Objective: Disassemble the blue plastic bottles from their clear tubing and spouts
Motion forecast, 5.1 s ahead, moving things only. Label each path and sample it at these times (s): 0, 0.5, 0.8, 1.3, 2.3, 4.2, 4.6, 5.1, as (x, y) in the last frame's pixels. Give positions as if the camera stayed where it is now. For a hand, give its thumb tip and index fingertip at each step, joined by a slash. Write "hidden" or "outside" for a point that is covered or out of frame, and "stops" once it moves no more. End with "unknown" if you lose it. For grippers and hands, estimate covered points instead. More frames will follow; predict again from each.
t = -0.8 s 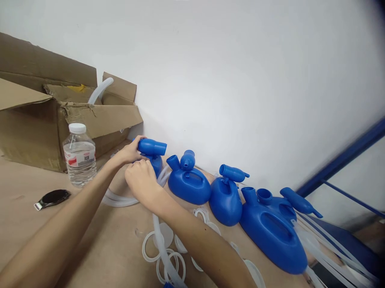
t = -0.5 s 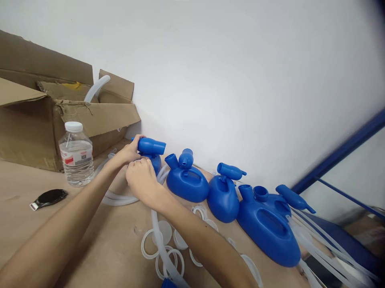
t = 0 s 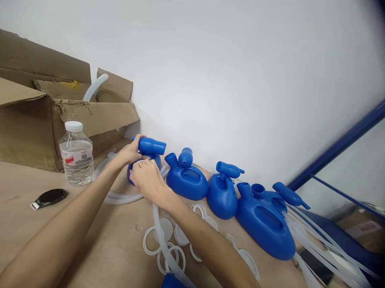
white plastic cap with ring: hidden hidden hidden (155, 161) (160, 161) (169, 162) (196, 210) (214, 230)
left hand: (149, 157)/(145, 138) (153, 158)/(147, 137) (155, 157)/(147, 137) (155, 155)/(146, 138) (156, 153)/(149, 138) (155, 152)/(146, 138) (156, 153)/(147, 136) (143, 145)/(135, 130)
right hand: (133, 172)/(137, 171) (142, 171)/(145, 167) (144, 172)/(146, 169) (150, 166)/(152, 166) (158, 161)/(159, 165) (170, 155)/(167, 159) (190, 213)/(199, 215) (190, 176)/(198, 163)

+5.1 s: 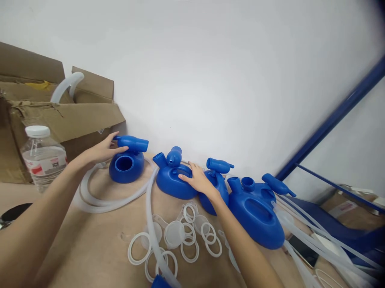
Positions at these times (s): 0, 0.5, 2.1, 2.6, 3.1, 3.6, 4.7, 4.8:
blue plastic bottle with spout: (176, 181) (176, 181) (177, 187) (178, 186) (176, 185) (172, 181) (166, 164) (168, 163)
left hand: (127, 146)/(117, 132) (146, 172)/(138, 155) (134, 151)/(116, 157) (140, 147)/(120, 156) (133, 146)/(117, 153) (165, 158)/(161, 160) (162, 158)/(154, 154) (163, 159)/(160, 153)
right hand: (178, 175)/(187, 161) (169, 161)/(183, 148) (181, 155)/(177, 152) (178, 163)/(178, 152) (173, 167)/(175, 155) (166, 170)/(169, 163) (214, 174)/(224, 158) (213, 174)/(222, 158)

